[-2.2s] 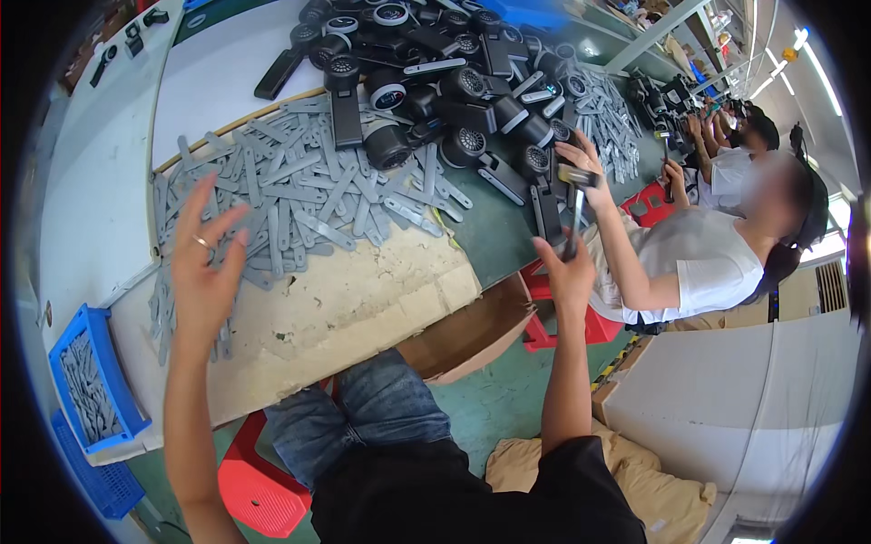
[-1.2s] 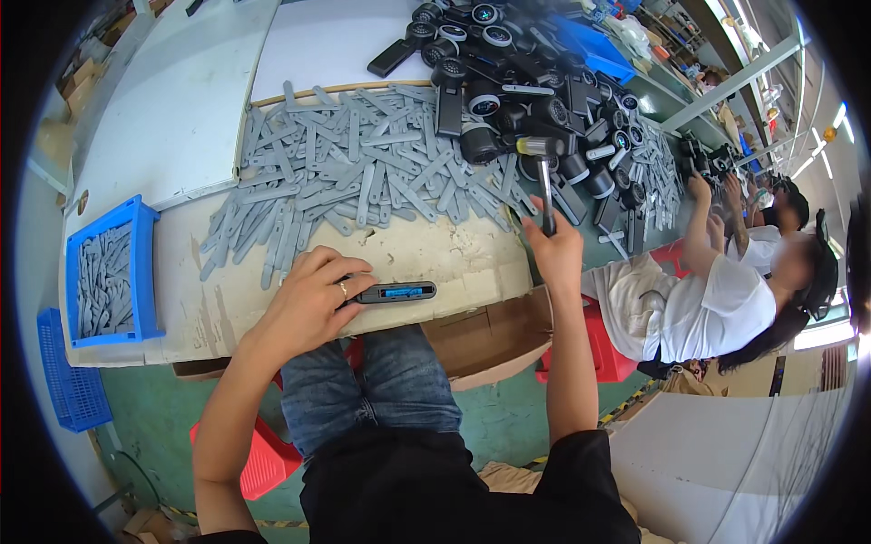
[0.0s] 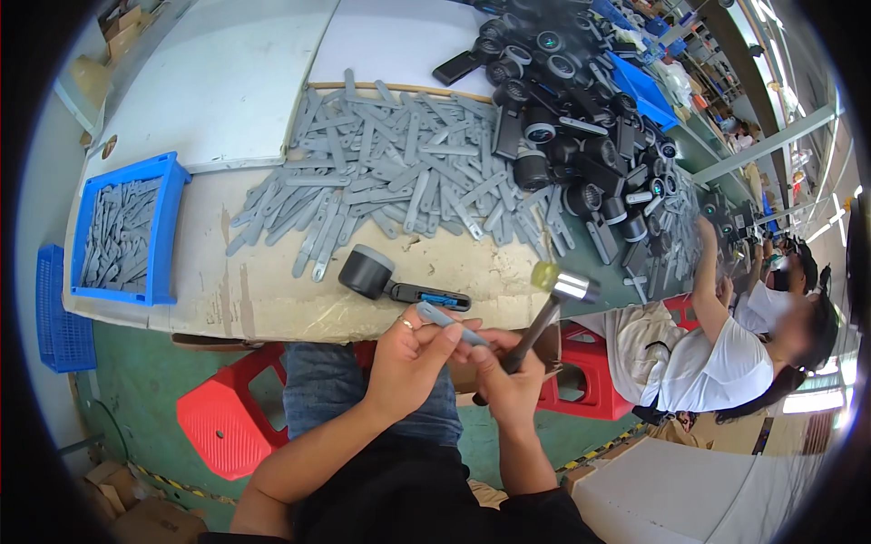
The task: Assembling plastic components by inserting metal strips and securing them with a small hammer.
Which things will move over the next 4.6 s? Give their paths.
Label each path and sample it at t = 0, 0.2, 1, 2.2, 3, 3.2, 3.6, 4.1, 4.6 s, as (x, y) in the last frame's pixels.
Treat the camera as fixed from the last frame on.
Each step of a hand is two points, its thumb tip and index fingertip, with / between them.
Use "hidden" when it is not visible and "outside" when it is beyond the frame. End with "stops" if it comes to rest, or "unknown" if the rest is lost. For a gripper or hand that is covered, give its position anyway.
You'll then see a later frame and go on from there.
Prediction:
small hammer with yellow tip: (542, 320) (546, 309) (500, 262) (499, 323) (487, 317) (490, 325) (508, 318) (501, 236) (511, 259)
black handheld fan: (404, 290) (404, 290) (416, 292) (432, 291) (418, 287) (411, 290) (409, 284) (245, 97) hidden
grey cover strip: (450, 325) (453, 326) (441, 296) (440, 288) (436, 286) (427, 288) (434, 283) (252, 77) hidden
left hand: (454, 328)/(459, 320) (460, 337)/(464, 323) (410, 305)/(415, 286) (410, 293)/(440, 287) (418, 295)/(445, 218) (419, 293)/(445, 216) (392, 295)/(433, 250) (241, 128)/(230, 102) (392, 53)/(387, 35)
right hand: (474, 347)/(474, 333) (485, 341)/(485, 329) (468, 302)/(465, 290) (514, 374)/(518, 340) (486, 370)/(490, 331) (505, 372)/(509, 337) (517, 365)/(521, 337) (511, 276)/(503, 255) (515, 292)/(506, 270)

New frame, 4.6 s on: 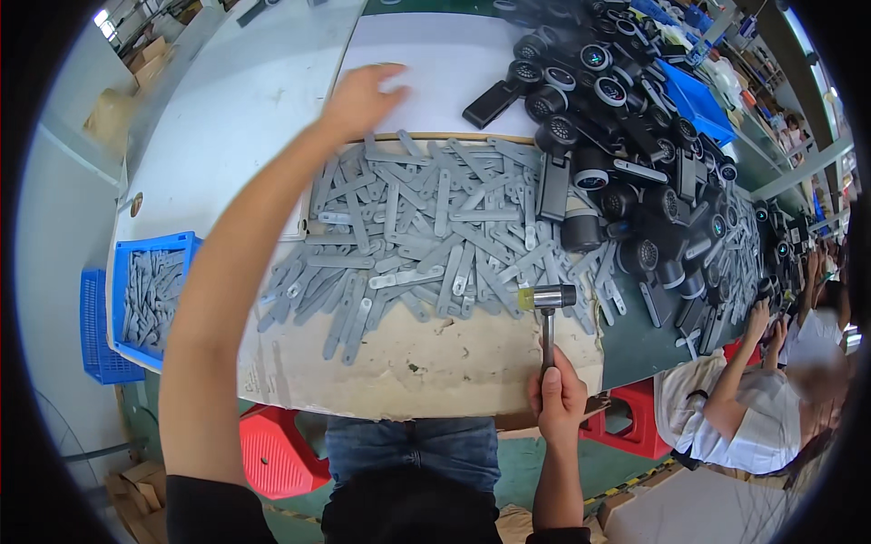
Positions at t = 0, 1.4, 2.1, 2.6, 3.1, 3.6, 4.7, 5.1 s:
small hammer with yellow tip: (548, 330) (525, 331) (484, 405) (500, 385) (609, 298) (604, 370) (535, 337) (581, 397)
black handheld fan: (499, 97) (472, 335) (483, 353) (405, 336) (489, 354) (477, 347) (469, 337) (482, 331)
grey cover strip: hidden hidden hidden hidden (589, 305) (519, 382) (479, 362) (493, 368)
left hand: (408, 94)/(401, 71) (388, 352)/(385, 325) (471, 382)/(475, 375) (470, 387)/(473, 378) (478, 385)/(478, 377) (465, 386)/(469, 366) (456, 376)/(486, 373) (461, 373)/(489, 371)
right hand: (549, 369)/(543, 340) (509, 377)/(519, 349) (497, 405)/(495, 375) (518, 402)/(513, 369) (589, 332)/(598, 328) (547, 391)/(550, 380) (504, 365)/(497, 357) (570, 437)/(582, 410)

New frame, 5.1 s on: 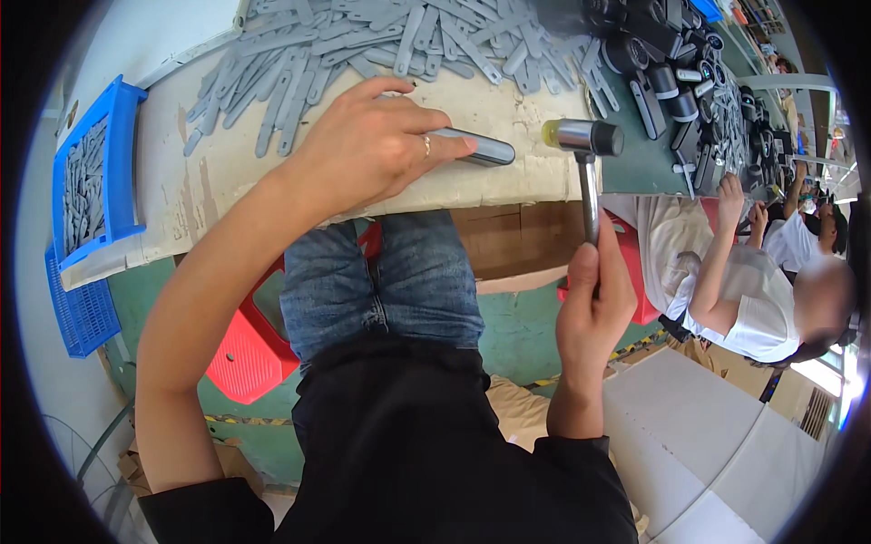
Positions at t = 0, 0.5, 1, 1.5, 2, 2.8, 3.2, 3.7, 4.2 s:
small hammer with yellow tip: (589, 190) (557, 203) (659, 207) (586, 176) (590, 167) (549, 182) (465, 177) (581, 159) (503, 172)
black handheld fan: (456, 143) (467, 154) (453, 139) (459, 124) (463, 122) (451, 134) (460, 127) (462, 131) (455, 128)
grey cover strip: (476, 144) (484, 150) (433, 153) (438, 130) (440, 128) (430, 138) (424, 139) (445, 136) (431, 135)
left hand: (436, 156)/(472, 147) (440, 155)/(471, 141) (396, 182)/(427, 151) (404, 167)/(421, 139) (401, 168)/(419, 140) (412, 168)/(386, 95) (417, 170)/(384, 87) (420, 166)/(428, 134) (417, 165)/(420, 139)
right hand: (580, 245)/(591, 207) (566, 253)/(574, 215) (592, 272)/(612, 219) (560, 266)/(585, 215) (569, 254)/(593, 200) (539, 266)/(545, 206) (511, 262)/(508, 207) (563, 253)/(576, 206) (531, 252)/(541, 199)

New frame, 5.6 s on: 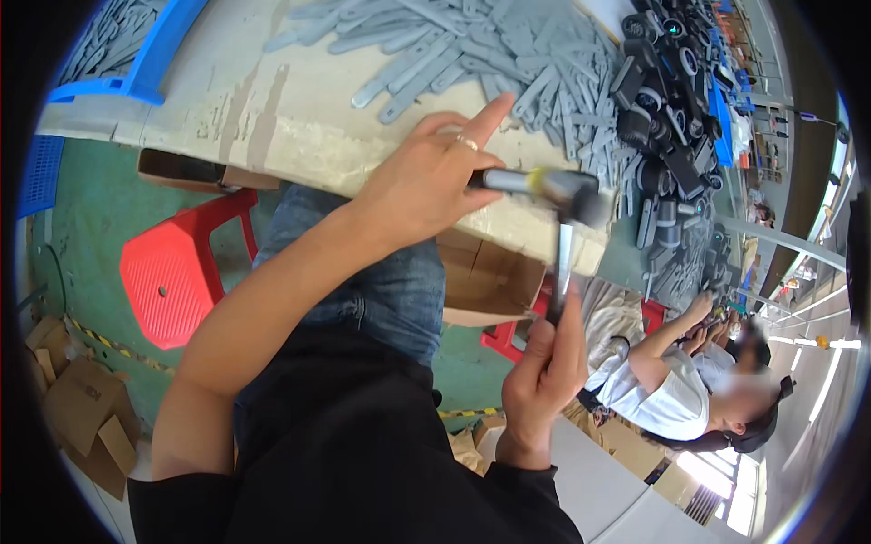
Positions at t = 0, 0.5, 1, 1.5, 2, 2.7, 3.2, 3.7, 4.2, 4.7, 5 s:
small hammer with yellow tip: (563, 252) (601, 254) (601, 250) (602, 176) (581, 168) (576, 194) (590, 197) (532, 193) (623, 186) (661, 224) (616, 214)
black handheld fan: (524, 184) (548, 205) (533, 185) (520, 155) outside hidden hidden hidden hidden hidden hidden
grey cover strip: (510, 180) (534, 208) (515, 182) (503, 135) outside hidden hidden hidden hidden hidden hidden
black handheld fan: hidden hidden hidden (636, 43) (636, 43) (643, 59) (592, 84) (493, 193) (496, 183) (507, 187) (510, 183)
left hand: (486, 200)/(503, 103) (480, 215)/(521, 193) (463, 200)/(500, 187) (464, 153)/(488, 130) outside (625, 56)/(631, 33) (576, 53)/(570, 6) (450, 195)/(496, 160) (455, 187)/(483, 162) (471, 197)/(505, 164) (481, 198)/(522, 153)
right hand: (537, 316)/(562, 274) (569, 305)/(589, 271) (577, 295)/(588, 263) (584, 223)/(588, 194) (565, 215)/(570, 191) (561, 231)/(564, 206) (543, 209)/(588, 192) (526, 234)/(547, 208) (598, 204)/(596, 212) (625, 236)/(621, 241) (569, 236)/(569, 226)

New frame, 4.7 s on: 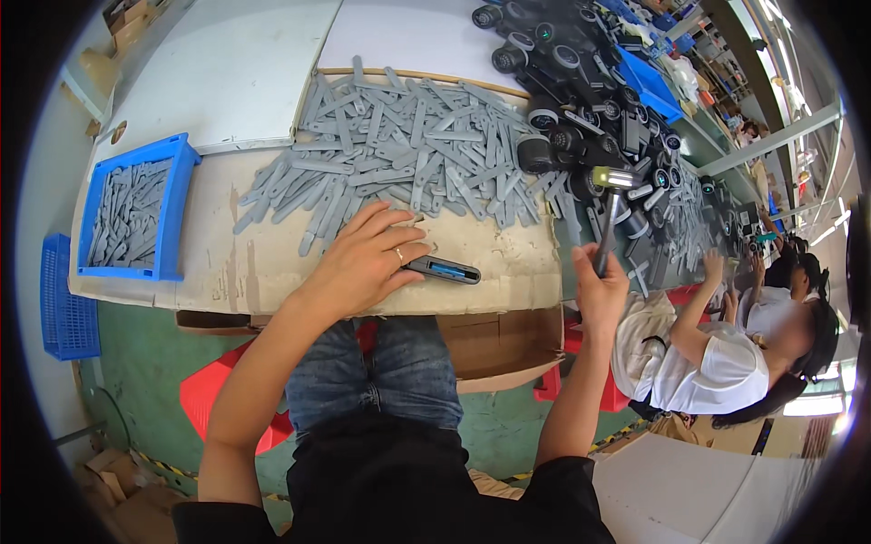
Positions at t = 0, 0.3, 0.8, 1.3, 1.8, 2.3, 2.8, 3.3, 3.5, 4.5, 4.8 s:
small hammer with yellow tip: (608, 222) (544, 241) (492, 245) (480, 226) (494, 230) (510, 297) (512, 302) (593, 301) (535, 291) (496, 282) (499, 280)
black handheld fan: (429, 267) (424, 264) (410, 262) (432, 264) (434, 261) (444, 265) (441, 263) (472, 246) (450, 256) stops
grey cover strip: hidden (477, 260) (440, 267) (446, 266) (444, 263) (459, 264) (457, 263) (442, 259) (435, 257) stops
left hand: (413, 283)/(425, 248) (419, 282)/(429, 235) (420, 281)/(426, 230) (415, 280)/(423, 260) (425, 269)/(447, 266) (424, 273)/(450, 263) (427, 274)/(449, 263) (432, 291)/(440, 289) (401, 278)/(429, 254) (410, 279)/(430, 260) (409, 277)/(431, 259)
right hand: (577, 252)/(578, 258) (507, 281)/(507, 271) (468, 277)/(469, 270) (468, 269)/(469, 262) (465, 262)/(459, 262) (527, 349)/(532, 316) (534, 359)/(538, 327) (566, 361)/(577, 323) (527, 359)/(541, 323) (515, 351)/(523, 313) (518, 346)/(523, 309)

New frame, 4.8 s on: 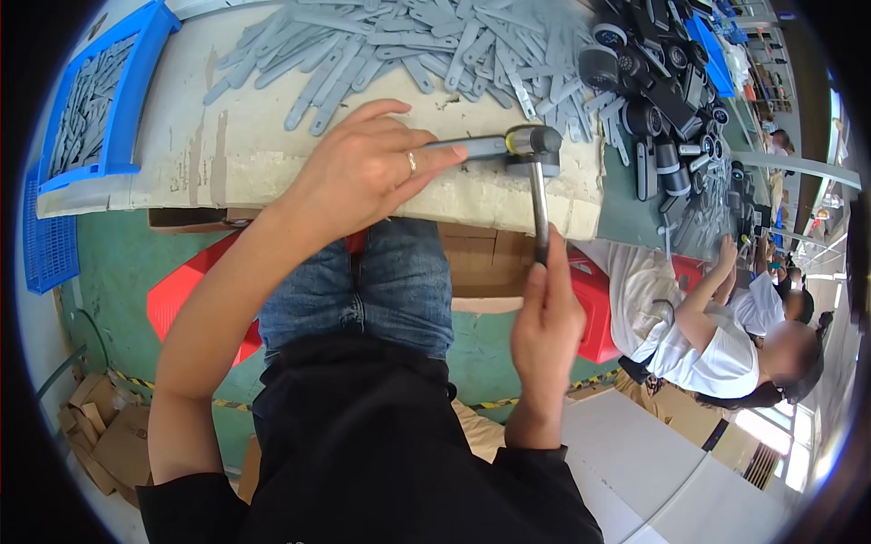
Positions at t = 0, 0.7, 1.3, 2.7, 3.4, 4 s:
small hammer with yellow tip: (539, 197) (562, 228) (481, 206) (557, 163) (532, 143) (568, 133)
black handheld fan: (490, 148) (484, 153) (493, 152) outside hidden hidden
grey cover strip: (470, 147) (464, 154) (460, 154) outside hidden hidden
black handheld fan: hidden hidden hidden outside outside (422, 152)
left hand: (428, 172)/(463, 152) (437, 179)/(434, 89) (441, 176)/(424, 79) outside outside (367, 172)/(393, 96)
right hand: (546, 283)/(562, 239) (533, 305)/(553, 258) (508, 297)/(513, 245) (549, 208)/(548, 180) (531, 200)/(536, 169) (531, 184)/(553, 154)

